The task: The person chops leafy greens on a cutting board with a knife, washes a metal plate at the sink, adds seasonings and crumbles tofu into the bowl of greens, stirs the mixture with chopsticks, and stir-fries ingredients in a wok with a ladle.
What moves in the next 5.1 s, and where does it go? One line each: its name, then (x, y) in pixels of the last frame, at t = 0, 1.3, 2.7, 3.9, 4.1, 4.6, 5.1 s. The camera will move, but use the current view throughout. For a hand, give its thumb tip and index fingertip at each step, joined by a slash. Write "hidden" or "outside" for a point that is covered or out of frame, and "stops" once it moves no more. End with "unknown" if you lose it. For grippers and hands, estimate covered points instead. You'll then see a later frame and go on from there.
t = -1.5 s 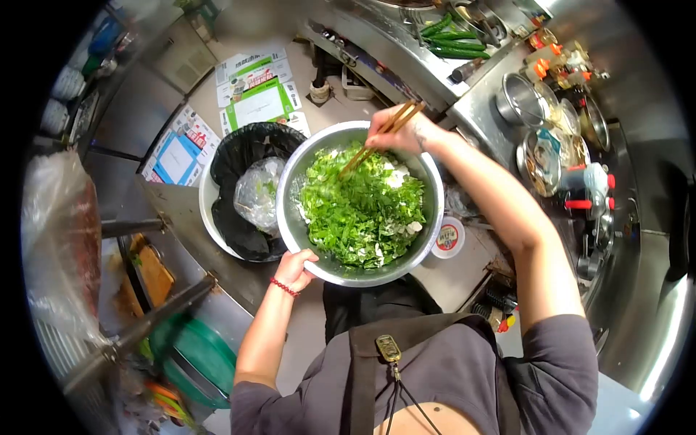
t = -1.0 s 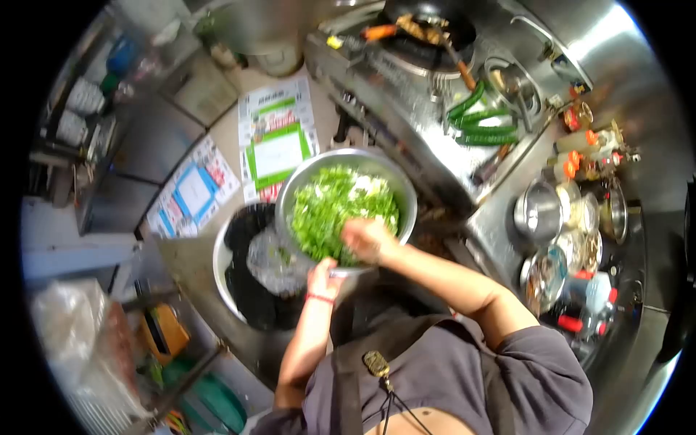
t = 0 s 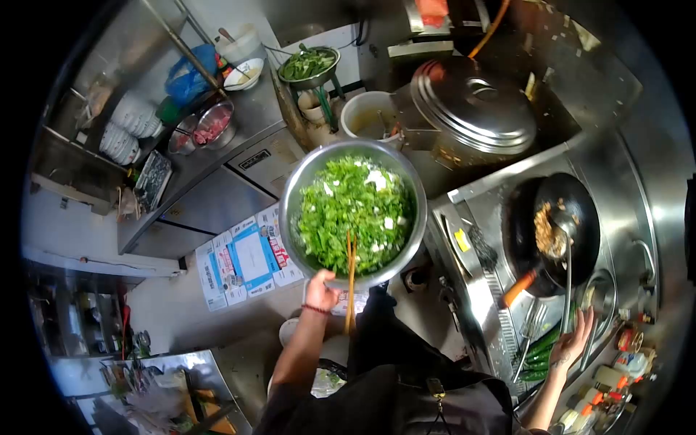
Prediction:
steel bowl of chopped greens: (352, 214) (254, 103) stops
pair of wooden chopsticks: (351, 283) (255, 123) hidden hidden (248, 125) stops
black wok with wooden handle: (555, 234) (555, 234) (521, 173) (190, 75) (192, 71) (185, 72) (183, 69)
long ladle with wooden grip: (569, 277) (557, 263) (526, 237) (234, 92) (252, 126) (245, 104) (255, 92)
browned stir-fried pieces: (547, 231) (547, 231) (526, 183) (194, 85) (208, 91) (196, 88) (207, 85)
left hand: (333, 272)/(329, 274) (242, 131)/(245, 138) (470, 302)/(481, 287) (187, 142)/(187, 138) (187, 140)/(186, 137) (184, 142)/(182, 135) (183, 137)/(181, 131)
right hand: (574, 332)/(580, 310) (494, 252)/(487, 242) (540, 323)/(543, 313) (231, 111)/(232, 103) (267, 144)/(264, 130) (262, 111)/(258, 99) (268, 100)/(267, 87)

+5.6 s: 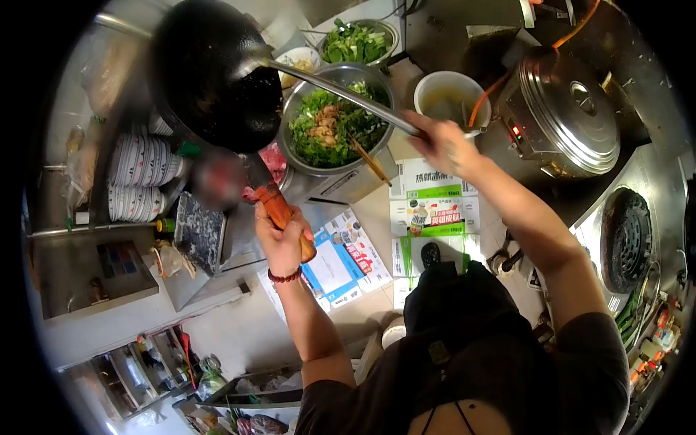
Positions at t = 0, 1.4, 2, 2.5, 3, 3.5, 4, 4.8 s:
black wok with wooden handle: (216, 76) (626, 247) (618, 233) (621, 235) stops
long ladle with wooden grip: (343, 94) (626, 289) (629, 277) stops
steel water scoop with long handle: (655, 291) (655, 291) (656, 293) (652, 297) (654, 296) (673, 314) (660, 291) (652, 298)
left hand: (298, 220)/(284, 199) (621, 321)/(625, 318) (618, 310)/(618, 306) (613, 321)/(610, 317) (613, 320)/(611, 317) (616, 315)/(615, 309) (611, 308)/(611, 296) unknown
right hand: (416, 140)/(408, 115) (629, 326)/(620, 323) (641, 326)/(641, 327) (630, 337)/(634, 334) (635, 322)/(634, 324) (644, 362)/(644, 363) (631, 352)/(639, 346) (629, 342)/(638, 335)

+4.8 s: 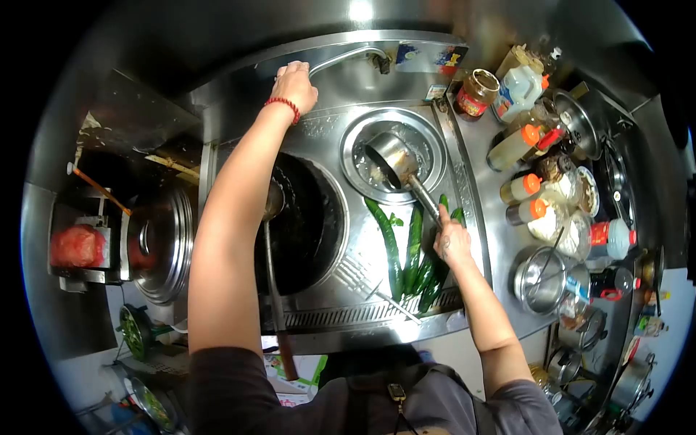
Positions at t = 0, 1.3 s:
steel water scoop with long handle: (391, 159) (249, 275)
curved steel faucet spout: (344, 55) (315, 132)
left hand: (311, 80)/(308, 61) (214, 388)/(204, 376)
right hand: (442, 237)/(444, 206) (356, 350)/(364, 320)

